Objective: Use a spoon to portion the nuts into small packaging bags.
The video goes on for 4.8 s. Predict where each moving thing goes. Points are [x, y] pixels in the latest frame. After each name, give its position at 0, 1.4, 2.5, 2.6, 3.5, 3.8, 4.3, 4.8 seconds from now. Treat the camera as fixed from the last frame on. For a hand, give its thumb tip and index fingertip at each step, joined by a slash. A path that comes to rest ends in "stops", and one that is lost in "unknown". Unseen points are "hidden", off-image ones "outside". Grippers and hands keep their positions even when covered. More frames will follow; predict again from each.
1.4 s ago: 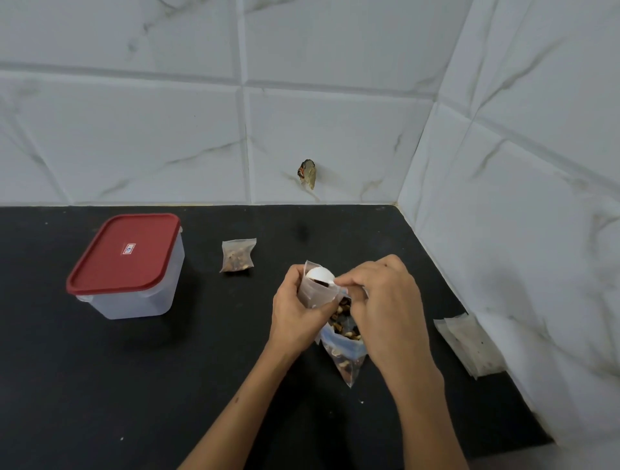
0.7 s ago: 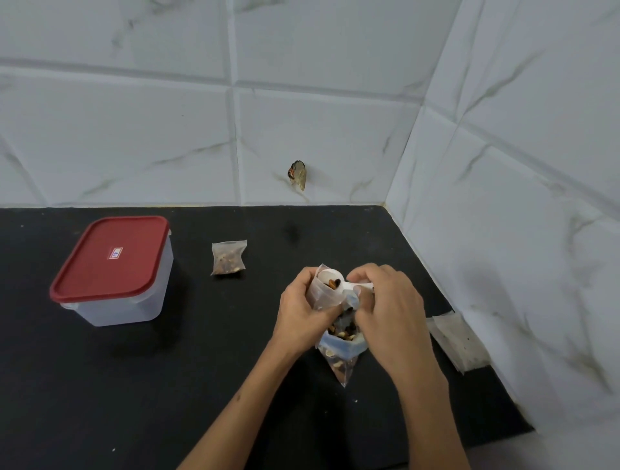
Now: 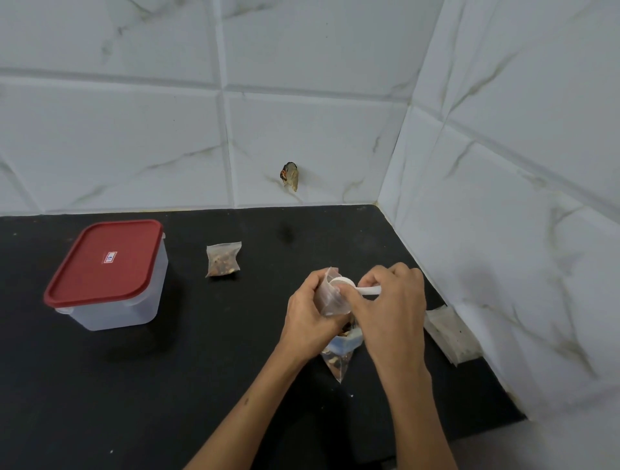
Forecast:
white plastic measuring spoon: [356, 288] [340, 332] [332, 314] [330, 316] [334, 324] [339, 320] [354, 281] [333, 282]
small clear zip bag: [329, 296] [287, 311] [295, 326] [296, 325] [300, 329] [300, 328] [311, 301] [319, 289]
left hand: [354, 311]/[341, 274] [308, 313]/[300, 294] [309, 340]/[307, 320] [309, 340]/[307, 324] [314, 340]/[314, 324] [316, 341]/[315, 327] [324, 314]/[314, 294] [340, 301]/[329, 287]
right hand: [341, 282]/[361, 280] [350, 333]/[355, 323] [341, 309]/[336, 308] [342, 306]/[336, 313] [348, 324]/[335, 321] [351, 324]/[338, 320] [368, 289]/[356, 281] [342, 282]/[337, 261]

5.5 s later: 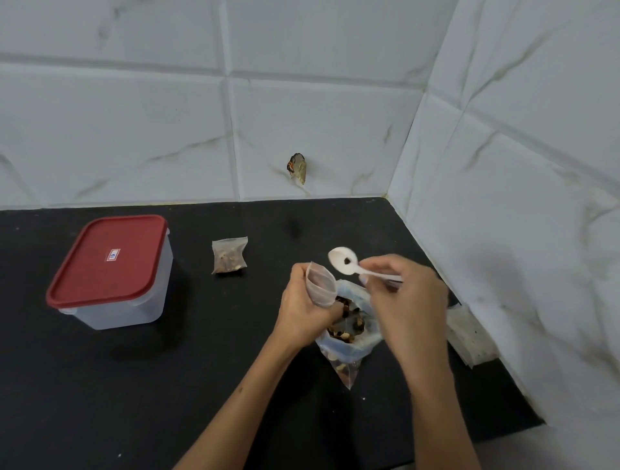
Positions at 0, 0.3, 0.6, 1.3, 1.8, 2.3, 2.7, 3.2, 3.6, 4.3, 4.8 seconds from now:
white plastic measuring spoon: [358, 268] [362, 305] [347, 298] [329, 307] [348, 312] [344, 319] [349, 320] [355, 278] [336, 279] [345, 273] [352, 296]
small clear zip bag: [321, 287] [300, 292] [300, 309] [295, 315] [293, 325] [301, 329] [301, 329] [314, 297] [322, 290] [322, 280] [314, 286]
left hand: [345, 304]/[326, 275] [324, 296]/[308, 281] [318, 316]/[308, 297] [314, 323]/[305, 303] [313, 332]/[306, 309] [323, 336]/[318, 318] [320, 337]/[312, 313] [324, 310]/[315, 293] [339, 298]/[323, 281] [346, 288]/[327, 274] [342, 300]/[317, 279]
right hand: [366, 274]/[360, 258] [368, 309]/[366, 293] [351, 301]/[357, 288] [343, 307]/[346, 304] [354, 313]/[351, 307] [351, 316]/[350, 315] [355, 324]/[347, 320] [368, 285]/[358, 278] [351, 282]/[334, 272] [348, 278]/[342, 268] [363, 296]/[360, 287]

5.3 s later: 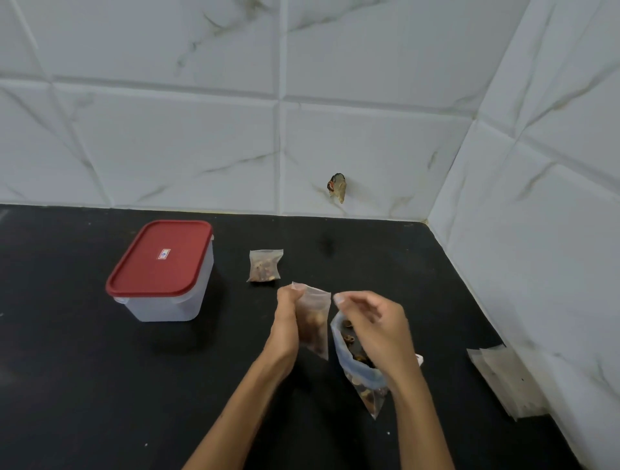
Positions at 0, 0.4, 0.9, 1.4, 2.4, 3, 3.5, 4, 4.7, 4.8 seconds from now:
small clear zip bag: [313, 319] [262, 300] [216, 265] [226, 281] [246, 294] [261, 289] [266, 281] stops
left hand: [298, 284]/[322, 309] [265, 286]/[267, 276] [218, 241]/[229, 245] [231, 256]/[232, 260] [232, 270]/[239, 273] [241, 264]/[253, 274] [245, 260]/[253, 264] [244, 261]/[243, 250] [468, 321]/[472, 336] [492, 332]/[491, 364]
right hand: [338, 298]/[336, 297] [277, 279]/[275, 276] [233, 242]/[226, 240] [240, 255]/[231, 257] [264, 268]/[257, 271] [278, 271]/[273, 274] [286, 263]/[278, 267] [284, 257]/[293, 248] [540, 359]/[549, 354] [548, 383]/[561, 385]

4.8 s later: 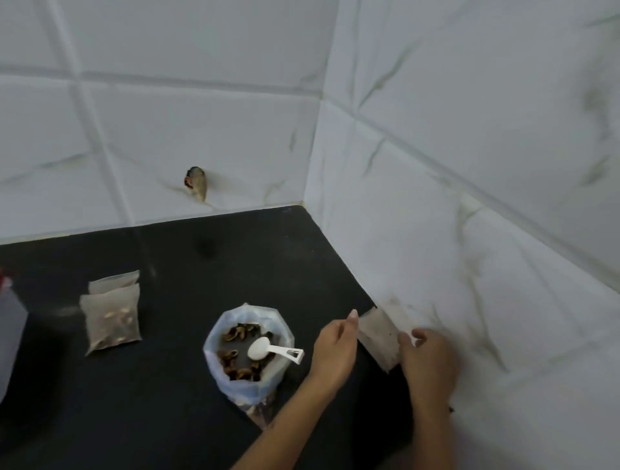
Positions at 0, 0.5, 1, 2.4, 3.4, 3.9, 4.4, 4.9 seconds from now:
white plastic measuring spoon: [274, 350] [274, 350] [274, 350] [267, 349] [260, 378] [263, 328] [262, 344] [280, 336]
small clear zip bag: hidden [383, 333] [309, 274] [196, 335] [205, 384] [206, 383] [214, 377] [210, 380]
left hand: [356, 308]/[359, 337] [366, 309]/[383, 335] [366, 290]/[307, 255] [219, 334]/[193, 320] [222, 377]/[209, 367] [225, 369]/[202, 364] [232, 367]/[219, 359] [234, 371]/[216, 362]
right hand: [405, 335]/[414, 332] [394, 343]/[393, 336] [329, 296]/[324, 289] [268, 342]/[287, 336] [271, 365]/[277, 352] [274, 333]/[270, 319] [272, 348]/[270, 337] [285, 341]/[282, 330]

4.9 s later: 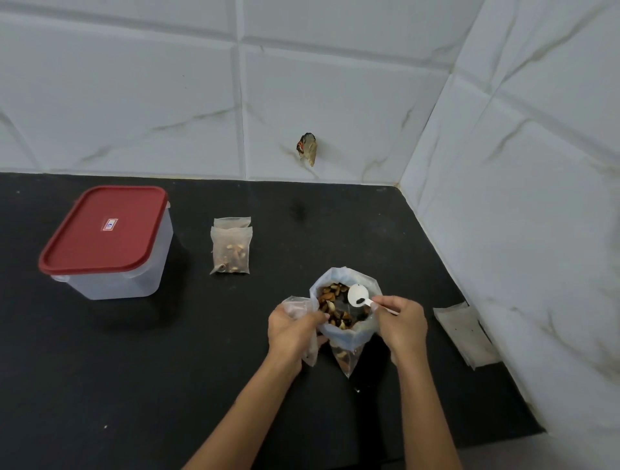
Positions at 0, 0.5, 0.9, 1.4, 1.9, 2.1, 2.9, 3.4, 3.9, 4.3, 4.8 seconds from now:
white plastic measuring spoon: [369, 301] [363, 280] [360, 288] [354, 298] [357, 303] [358, 303] [361, 259] [339, 260] [335, 262] [361, 289] [344, 290]
small clear zip bag: [303, 321] [309, 306] [304, 307] [307, 309] [315, 306] [311, 306] [337, 269] [325, 268] [323, 265] [291, 272] [303, 299]
large blue-rimmed plastic bag of nuts: [345, 314] [345, 302] [340, 296] [341, 297] [350, 298] [349, 298] [342, 305] stops
left hand: [326, 319]/[309, 307] [329, 309]/[318, 291] [334, 294]/[309, 287] [332, 307]/[317, 294] [342, 307]/[323, 286] [340, 303]/[317, 286] [356, 272]/[335, 253] [350, 271]/[329, 250] [351, 271]/[328, 253] [313, 274]/[293, 262] [321, 288]/[313, 282]
right hand: [374, 306]/[373, 297] [368, 287]/[365, 276] [371, 286]/[365, 277] [364, 289]/[359, 293] [368, 305]/[361, 302] [367, 311]/[360, 304] [369, 259]/[362, 248] [352, 259]/[343, 244] [345, 256]/[336, 241] [368, 285]/[366, 276] [353, 287]/[347, 290]

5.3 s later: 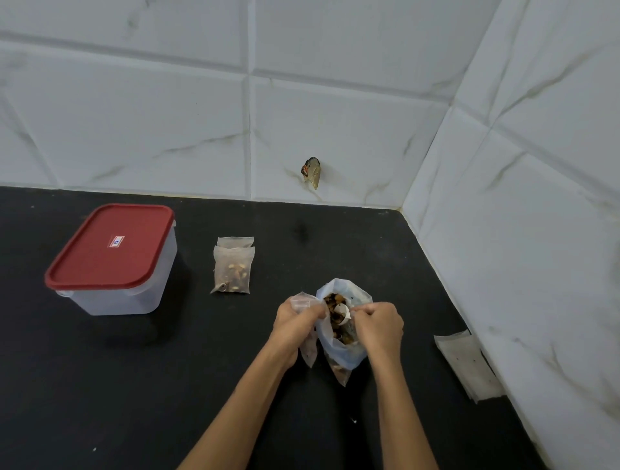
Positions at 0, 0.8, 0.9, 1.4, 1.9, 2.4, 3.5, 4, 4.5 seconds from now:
white plastic measuring spoon: [347, 313] [357, 311] [361, 306] [333, 284] [329, 287] [355, 297] [334, 299] [334, 308] [343, 296]
small clear zip bag: [306, 320] [304, 318] [301, 305] [315, 288] [311, 290] [290, 283] [311, 263] [301, 271] [289, 272]
large blue-rimmed plastic bag of nuts: [342, 326] [342, 326] [342, 326] [342, 326] [342, 326] [342, 326] [331, 312] [329, 316] [325, 316]
left hand: [323, 314]/[321, 306] [323, 310]/[316, 299] [320, 307]/[309, 294] [343, 290]/[318, 274] [336, 297]/[315, 272] [312, 288]/[293, 271] [325, 268]/[321, 262] [315, 273]/[311, 267] [317, 264]/[297, 267]
right hand: [359, 312]/[350, 316] [360, 319]/[356, 314] [366, 313]/[362, 309] [342, 288]/[333, 277] [339, 289]/[330, 279] [359, 299]/[355, 287] [344, 304]/[338, 292] [338, 324]/[354, 313] [348, 301]/[348, 286]

